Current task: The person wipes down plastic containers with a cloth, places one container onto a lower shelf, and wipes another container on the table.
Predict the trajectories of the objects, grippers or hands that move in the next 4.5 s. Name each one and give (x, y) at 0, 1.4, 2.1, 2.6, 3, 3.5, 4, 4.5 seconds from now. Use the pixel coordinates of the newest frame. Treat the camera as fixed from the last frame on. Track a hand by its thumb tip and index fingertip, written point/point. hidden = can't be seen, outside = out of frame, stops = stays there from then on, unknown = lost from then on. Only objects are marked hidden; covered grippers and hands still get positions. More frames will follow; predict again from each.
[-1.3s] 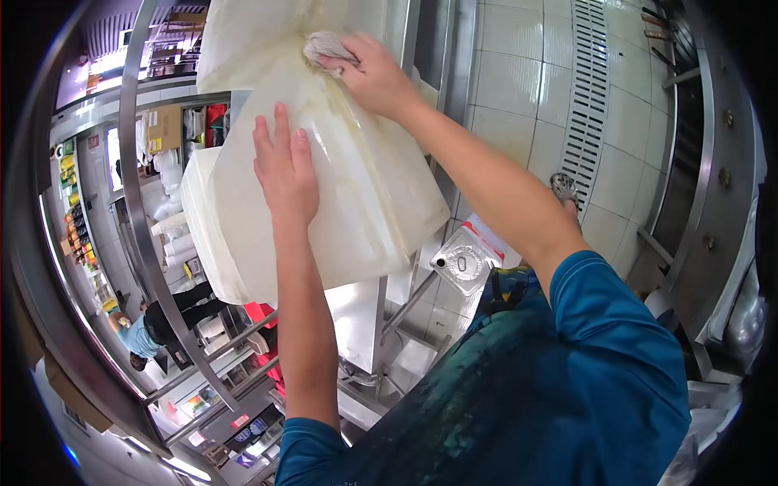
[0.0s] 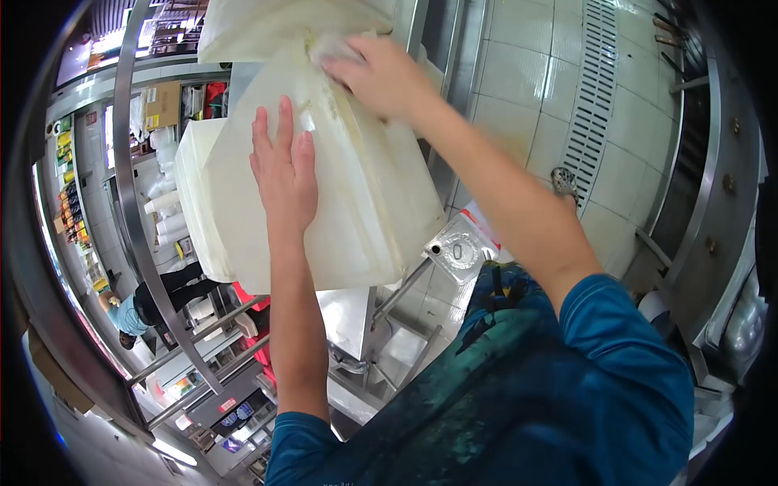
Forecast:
grey wiping cloth: (331, 50) (410, 201) (378, 133) (362, 106) (353, 91) (329, 47) (419, 236) (395, 120)
yellow-stained plastic container: (328, 176) (332, 168) (338, 170) (335, 168) (336, 168) (336, 179) (353, 174) (348, 183)
left hand: (306, 134)/(286, 100) (309, 145)/(287, 109) (313, 154)/(289, 111) (313, 149)/(287, 109) (305, 145)/(283, 108) (321, 170)/(291, 127) (316, 162)/(290, 121) (316, 161)/(288, 121)
right hand: (330, 72)/(343, 77) (413, 220)/(408, 195) (377, 143)/(375, 123) (371, 131)/(372, 119) (357, 115)/(357, 102) (329, 59)/(324, 55) (430, 245)/(416, 235) (401, 133)/(396, 119)

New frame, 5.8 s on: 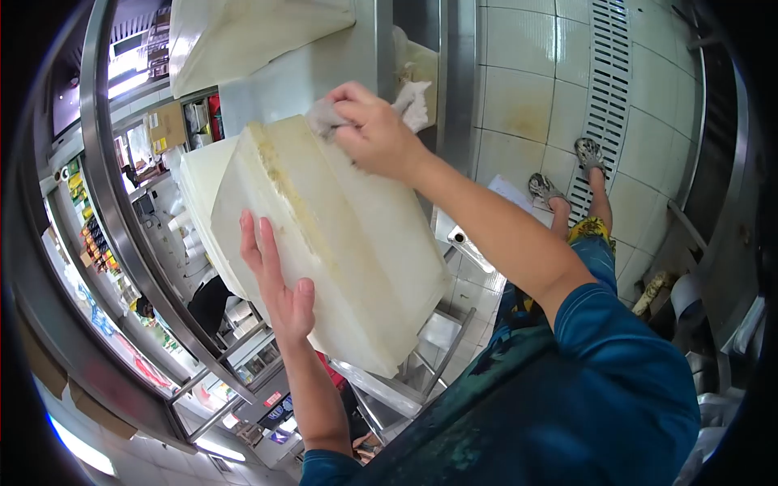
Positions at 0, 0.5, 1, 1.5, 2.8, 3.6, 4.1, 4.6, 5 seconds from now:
grey wiping cloth: (331, 117) (378, 141) (439, 119) (431, 159) (461, 273) (482, 250) (431, 272) (358, 86) (394, 198)
yellow-stained plastic container: (331, 243) (340, 265) (345, 254) (349, 236) (334, 209) (336, 212) (344, 215) (331, 199) (318, 200)
left hand: (309, 281)/(264, 216) (301, 264)/(253, 204) (290, 254)/(243, 191) (275, 237)/(236, 182) (239, 173)/(221, 141) stops
right hand: (341, 129)/(335, 123) (390, 147)/(371, 140) (374, 130)/(365, 121) (427, 188)/(426, 180) (474, 286)/(473, 281) (457, 288)/(458, 283) (442, 297)/(440, 286) (360, 115)/(364, 114) (389, 230)/(399, 226)

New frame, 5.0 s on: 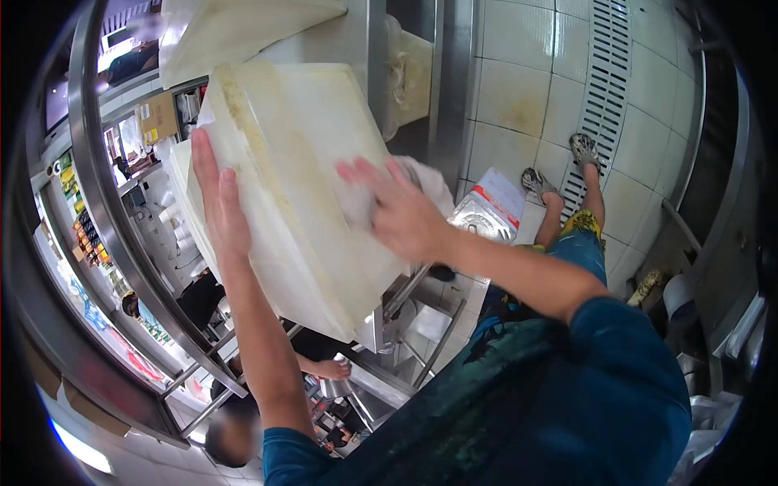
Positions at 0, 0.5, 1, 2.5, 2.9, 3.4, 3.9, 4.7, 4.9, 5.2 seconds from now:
grey wiping cloth: (383, 192) (382, 234) (317, 166) (233, 325) (192, 229) (195, 241) (188, 212) (230, 284) (201, 233) (227, 322)
yellow-stained plastic container: (304, 194) (295, 187) (245, 222) (223, 277) (239, 255) (232, 261) (246, 254) (243, 273) (248, 234) (225, 257)
right hand: (378, 225)/(388, 221) (381, 237)/(385, 232) (352, 175)/(358, 170) (251, 283)/(249, 292) (192, 219)/(194, 219) (206, 197)/(214, 209) (194, 187)/(194, 198) (233, 217)/(240, 242) (211, 202)/(217, 215) (266, 248)/(265, 273)

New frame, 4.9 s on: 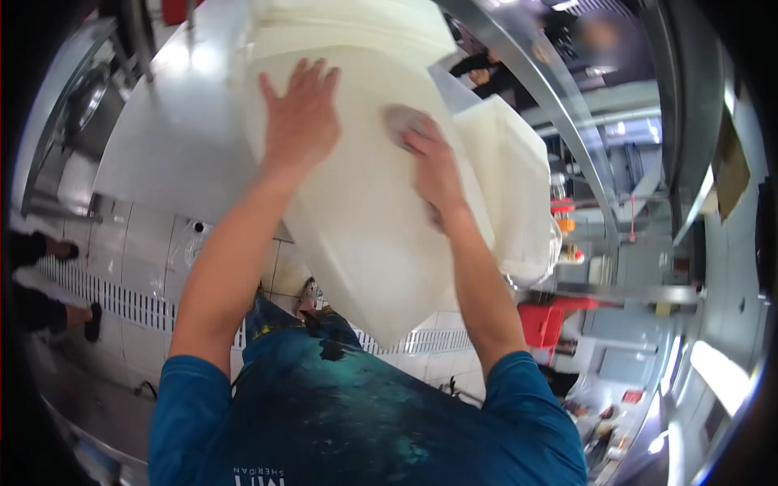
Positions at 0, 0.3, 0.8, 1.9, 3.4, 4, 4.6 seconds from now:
grey wiping cloth: (406, 126) (369, 272) (427, 80) (176, 188) (181, 159) stops
yellow-stained plastic container: (371, 188) (379, 178) (366, 185) (427, 229) (459, 383) (457, 372) (437, 310)
left hand: (321, 100)/(332, 70) (315, 99)/(330, 69) (313, 101)/(333, 70) (170, 166)/(183, 158) (394, 376)/(392, 354) (441, 324)/(437, 318) (416, 281)/(414, 272)
right hand: (414, 156)/(397, 140) (400, 290)/(385, 283) (424, 84)/(420, 71) (461, 309)/(473, 295) (487, 413)/(481, 405) (469, 414)/(464, 410) (452, 338)/(448, 337)

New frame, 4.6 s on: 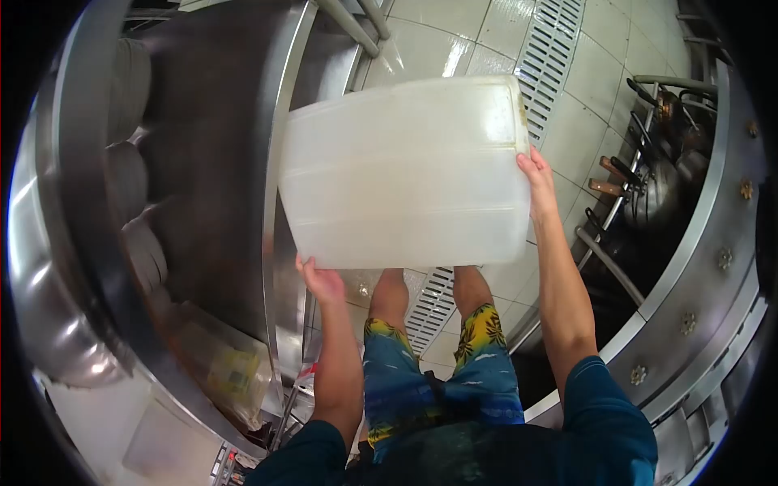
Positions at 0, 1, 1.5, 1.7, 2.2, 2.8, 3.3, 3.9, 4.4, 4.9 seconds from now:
grey wiping cloth: (251, 452) (251, 452) (251, 452) (251, 452) (251, 452) (251, 452) (251, 452) (247, 458) outside outside
yellow-stained plastic container: (407, 176) (320, 94) (320, 99) (325, 97) (314, 94) stops
left hand: (311, 257)/(302, 242) (293, 149)/(268, 163) (341, 155)/(286, 166) (338, 154)/(282, 151) (323, 148)/(272, 142) (368, 336)/(346, 316) (264, 460)/(264, 454) (257, 455)/(255, 453) outside outside
right hand: (516, 155)/(514, 138) (432, 187)/(447, 177) (387, 168)/(402, 154) (333, 96)/(373, 77) (304, 103)/(351, 75) (541, 355)/(542, 360) (500, 300)/(501, 291) (508, 406)/(510, 402) outside outside

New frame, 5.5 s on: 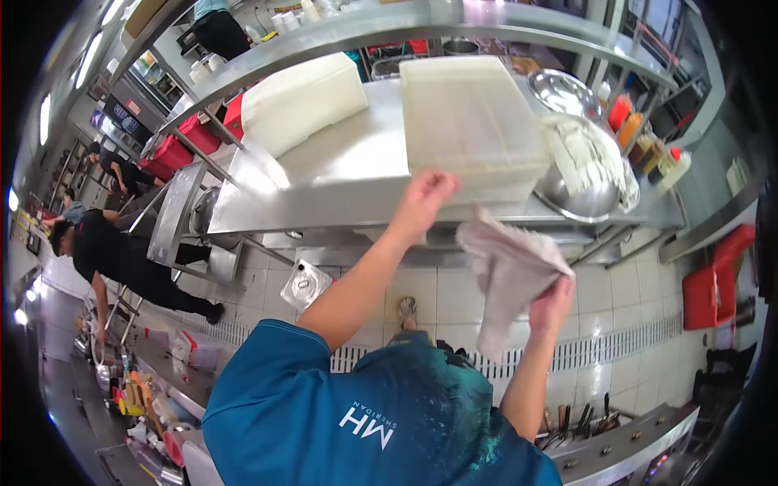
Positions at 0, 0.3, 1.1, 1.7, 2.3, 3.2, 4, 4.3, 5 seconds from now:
grey wiping cloth: (508, 270) (533, 165) hidden hidden (355, 150) (304, 139) (426, 162) (493, 181) (449, 104)
white plastic container: (304, 101) (304, 101) (311, 126) (279, 145) (243, 217) (235, 232) (304, 241) (361, 213) (382, 127)
translucent plastic container: (470, 128) (464, 121) (468, 136) (448, 136) (378, 123) (308, 125) (316, 111) stops
left hand: (451, 185)/(450, 179) (415, 134)/(401, 138) (239, 125)/(236, 133) (229, 161)/(237, 161) (189, 285)/(201, 277) (177, 283)/(187, 278) (238, 318)/(221, 304) (258, 272)/(272, 264) (304, 172)/(316, 177)
right hand: (563, 274)/(558, 263) (587, 138)/(583, 134) (509, 124)/(532, 125) (481, 128)/(499, 136) (395, 113)/(405, 110) (317, 113)/(331, 111) (373, 187)/(379, 213) (459, 160)/(458, 172) (479, 24)/(481, 21)

